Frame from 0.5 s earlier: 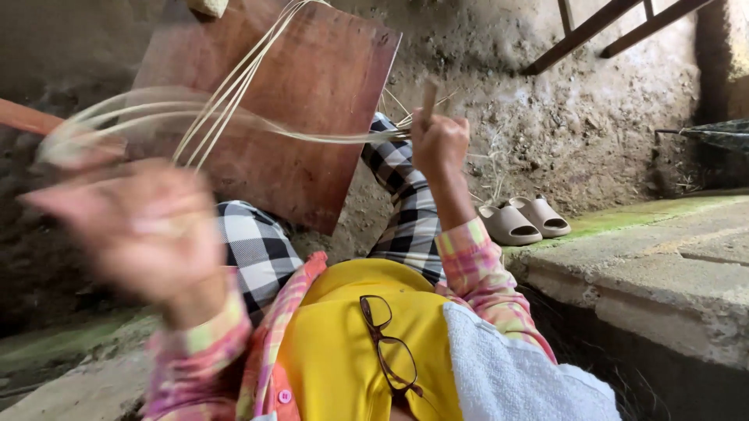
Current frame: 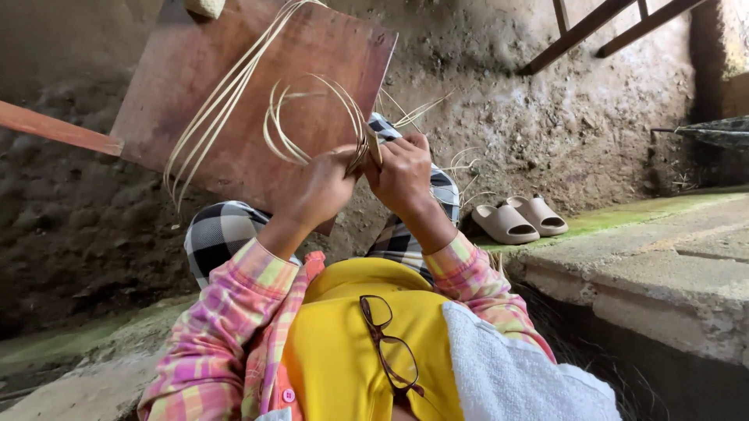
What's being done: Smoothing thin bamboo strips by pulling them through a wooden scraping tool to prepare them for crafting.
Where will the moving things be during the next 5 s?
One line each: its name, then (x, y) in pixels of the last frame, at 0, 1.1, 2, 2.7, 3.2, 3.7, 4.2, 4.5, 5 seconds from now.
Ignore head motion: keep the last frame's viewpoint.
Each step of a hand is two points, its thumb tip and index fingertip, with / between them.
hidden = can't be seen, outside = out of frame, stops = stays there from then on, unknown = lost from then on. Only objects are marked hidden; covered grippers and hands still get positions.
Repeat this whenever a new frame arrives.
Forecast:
looped bunch of thin bamboo strips: (314, 117) (333, 145) (324, 110) (300, 121) (319, 128) (316, 125) (319, 118) (325, 123) (255, 134)
wooden-handled scraping tool: (373, 146) (389, 146) (384, 156) (616, 81) (371, 159) (498, 100) (366, 150) (396, 121) (563, 100)
left hand: (361, 170)/(366, 161) (370, 177)/(371, 187) (365, 168)/(357, 181) (335, 152)/(335, 167) (356, 161)/(354, 184) (353, 165)/(341, 188) (360, 172)/(340, 196) (367, 182)/(358, 200) (299, 188)/(299, 191)
right hand: (366, 148)/(374, 163) (371, 154)/(387, 181) (371, 179)/(368, 163) (600, 88)/(599, 109) (364, 175)/(361, 173) (462, 119)/(461, 113) (355, 157)/(358, 164) (385, 135)/(383, 138) (544, 94)/(539, 111)

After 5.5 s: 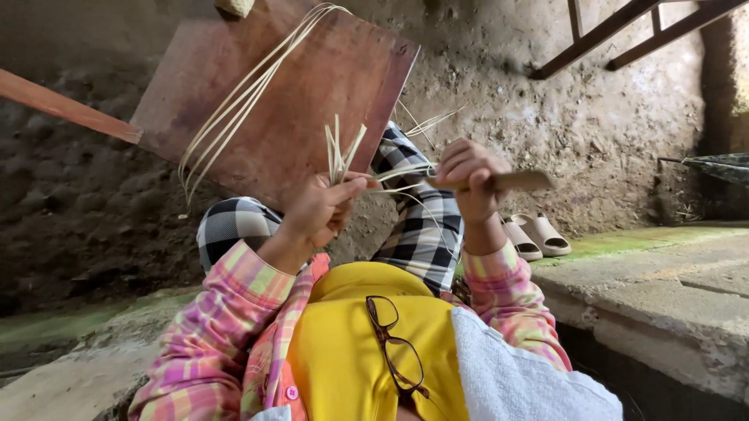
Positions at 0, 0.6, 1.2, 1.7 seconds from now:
looped bunch of thin bamboo strips: (344, 157) (364, 173) (288, 163) (326, 135)
wooden-handled scraping tool: (497, 181) (408, 211) (573, 118) (416, 154)
left hand: (365, 182)/(373, 178) (375, 193)/(381, 196) (313, 210)/(314, 206) (362, 190)/(339, 206)
right hand: (483, 176)/(448, 183) (389, 191)/(388, 186) (557, 105)/(554, 115) (400, 155)/(379, 155)

